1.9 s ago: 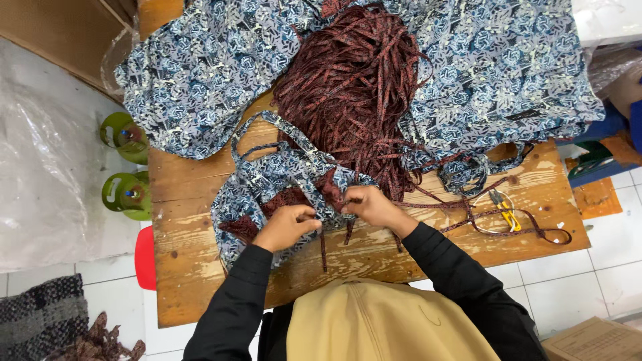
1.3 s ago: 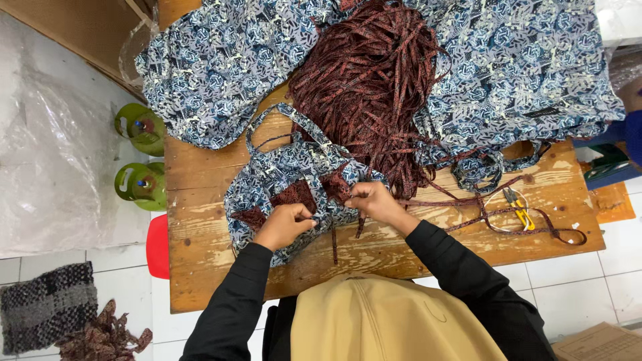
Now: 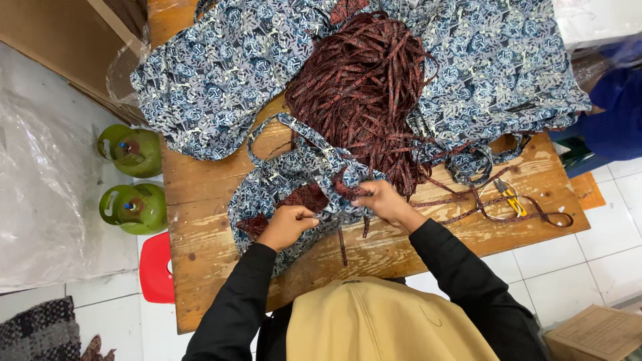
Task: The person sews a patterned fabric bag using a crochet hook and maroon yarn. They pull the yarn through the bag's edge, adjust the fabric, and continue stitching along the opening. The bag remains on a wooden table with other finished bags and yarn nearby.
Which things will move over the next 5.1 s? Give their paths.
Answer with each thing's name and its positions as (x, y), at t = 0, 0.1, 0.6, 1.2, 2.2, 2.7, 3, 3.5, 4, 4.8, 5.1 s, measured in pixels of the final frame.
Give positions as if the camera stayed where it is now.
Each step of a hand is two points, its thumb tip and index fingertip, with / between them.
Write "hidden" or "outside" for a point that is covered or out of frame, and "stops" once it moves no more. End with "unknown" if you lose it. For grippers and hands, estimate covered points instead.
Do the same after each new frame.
left hand: (315, 223)/(313, 220) (315, 223)/(313, 217) (332, 216)/(323, 216) (301, 228)/(297, 225) (281, 256)/(273, 244) (277, 233)/(273, 240) (279, 233)/(281, 227) (295, 232)/(287, 227) (287, 223)/(279, 221) (296, 228)/(280, 244) (303, 228)/(295, 240)
right hand: (354, 204)/(365, 204) (357, 199)/(367, 199) (342, 216)/(344, 207) (344, 210)/(346, 207) (357, 202)/(363, 202) (355, 205)/(357, 204) (353, 205)/(356, 200) (349, 208)/(352, 203) (345, 213)/(345, 211) (345, 212)/(350, 211) (337, 221)/(341, 207)

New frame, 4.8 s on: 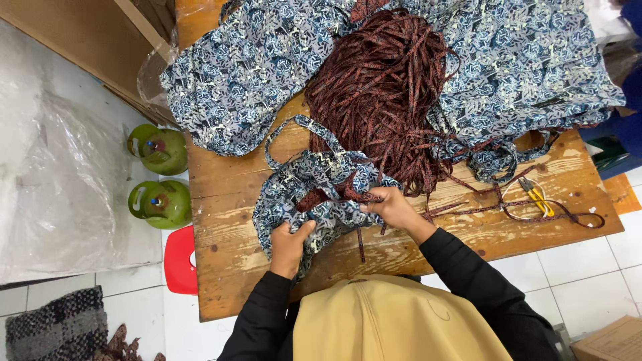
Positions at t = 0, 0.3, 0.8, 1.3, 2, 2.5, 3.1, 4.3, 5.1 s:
blue floral fabric bag: (321, 196) (319, 195) (320, 198) (323, 198) (322, 198) (326, 201) (331, 201) (335, 205) (337, 205)
left hand: (311, 221)/(296, 236) (319, 222)/(311, 233) (327, 231)/(306, 236) (311, 239)/(309, 234) (317, 227)/(313, 224) (320, 225)/(316, 221) (323, 222)/(321, 221) (327, 232)/(320, 225) (336, 230)/(326, 229)
right hand: (361, 207)/(366, 207) (352, 215)/(356, 201) (342, 226)/(343, 212) (351, 216)/(351, 213) (361, 210)/(360, 188) (360, 221)/(360, 213) (366, 210)/(367, 207) (371, 206)/(365, 205) (362, 214)/(357, 211)

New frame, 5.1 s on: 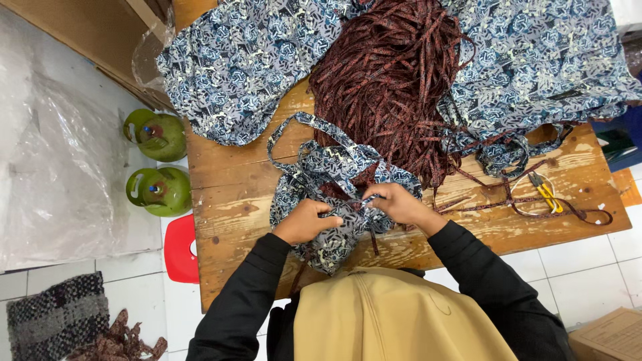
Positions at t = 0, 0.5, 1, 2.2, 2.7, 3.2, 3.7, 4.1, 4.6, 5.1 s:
left hand: (339, 221)/(330, 220) (337, 221)/(331, 219) (334, 225)/(325, 222) (344, 220)/(340, 216) (311, 216)/(308, 197) (313, 229)/(316, 223) (309, 228)/(312, 222) (316, 230)/(316, 220) (314, 228)/(317, 222) (297, 225)/(298, 221)
right hand: (366, 205)/(361, 202) (377, 203)/(366, 188) (372, 208)/(366, 204) (374, 205)/(365, 201) (376, 205)/(371, 203) (379, 205)/(373, 204) (381, 204)/(376, 202) (377, 212)/(373, 207) (374, 214)/(369, 209) (377, 207)/(376, 204)

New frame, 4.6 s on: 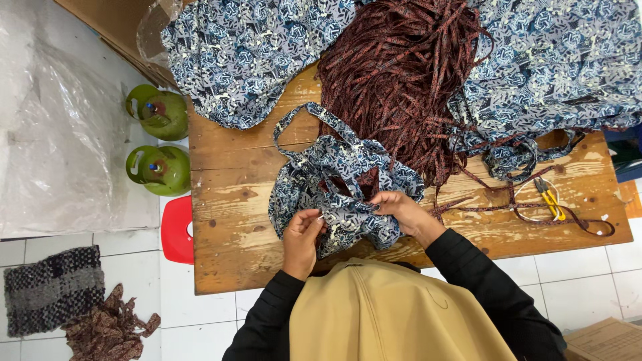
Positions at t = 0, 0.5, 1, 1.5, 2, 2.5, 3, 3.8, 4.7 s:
metal tweezers: hidden (311, 213) (286, 213) (292, 211) (293, 211) (289, 222) (290, 218) (293, 200) (294, 210)
left hand: (318, 220)/(320, 214) (301, 216)/(302, 212) (262, 222)/(263, 217) (263, 227)/(262, 222) (285, 216)/(284, 208) (292, 221)/(289, 219) (285, 219)/(284, 217) (306, 207)/(308, 201) (317, 212)/(318, 209)
right hand: (378, 211)/(373, 205) (381, 204)/(381, 201) (381, 193)/(381, 194) (372, 183)/(379, 184) (326, 212)/(328, 210) (336, 202)/(335, 200) (329, 209)/(329, 206) (328, 208)/(326, 203) (324, 206)/(328, 208)

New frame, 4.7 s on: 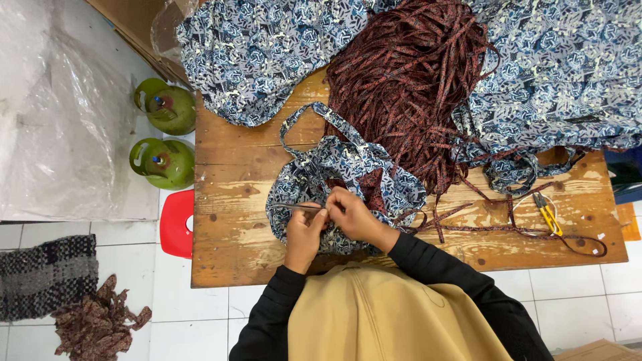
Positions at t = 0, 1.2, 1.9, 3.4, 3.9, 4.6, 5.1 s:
metal tweezers: (298, 208) (297, 203) (317, 202) (337, 184) (329, 188) (310, 190) (329, 181)
maroon fabric drawstring: (480, 229) (480, 229) (480, 229) (480, 229) (477, 230) (304, 195) (323, 192)
left hand: (321, 211)/(321, 209) (318, 205)/(317, 204) (334, 214)/(325, 199) (330, 216)/(331, 212) (334, 217)/(332, 214) (329, 214)/(328, 212) (325, 207)/(328, 206)
right hand: (328, 206)/(332, 208) (336, 214)/(332, 205) (335, 211)/(334, 207) (333, 193)/(335, 192) (329, 194)/(330, 191) (313, 187)/(303, 184) (334, 189)/(333, 183)

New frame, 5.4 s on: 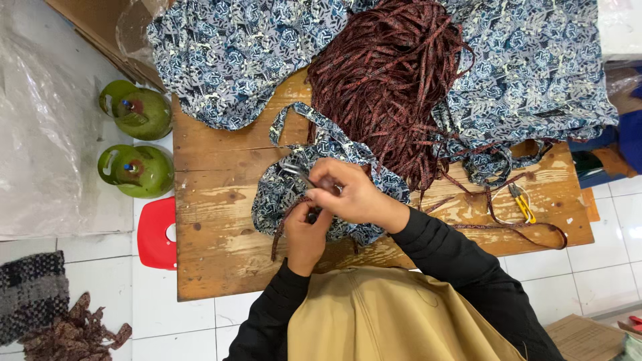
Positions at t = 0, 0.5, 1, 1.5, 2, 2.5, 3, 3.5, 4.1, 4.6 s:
metal tweezers: (301, 176) (285, 169) (276, 214) (283, 219) (286, 217) (291, 213) (296, 194) (309, 200) stops
maroon fabric drawstring: (291, 209) (287, 212) (315, 205) (435, 224) (439, 225) (444, 224) stops
left hand: (332, 207)/(328, 206) (329, 208)/(326, 212) (310, 209)/(317, 213) (305, 215)/(312, 206) (310, 215)/(314, 205) (315, 213)/(315, 204) (312, 199)/(315, 194) (314, 204)/(324, 203) (334, 217)/(332, 212) (333, 216)/(332, 217)
right hand: (312, 192)/(317, 182) (297, 191)/(298, 181) (318, 210)/(317, 202) (329, 210)/(329, 209) (330, 217)/(331, 212) (328, 220)/(336, 210) (334, 220)/(331, 215) (335, 218)/(330, 212) (344, 206)/(344, 217) (344, 216)/(342, 213)

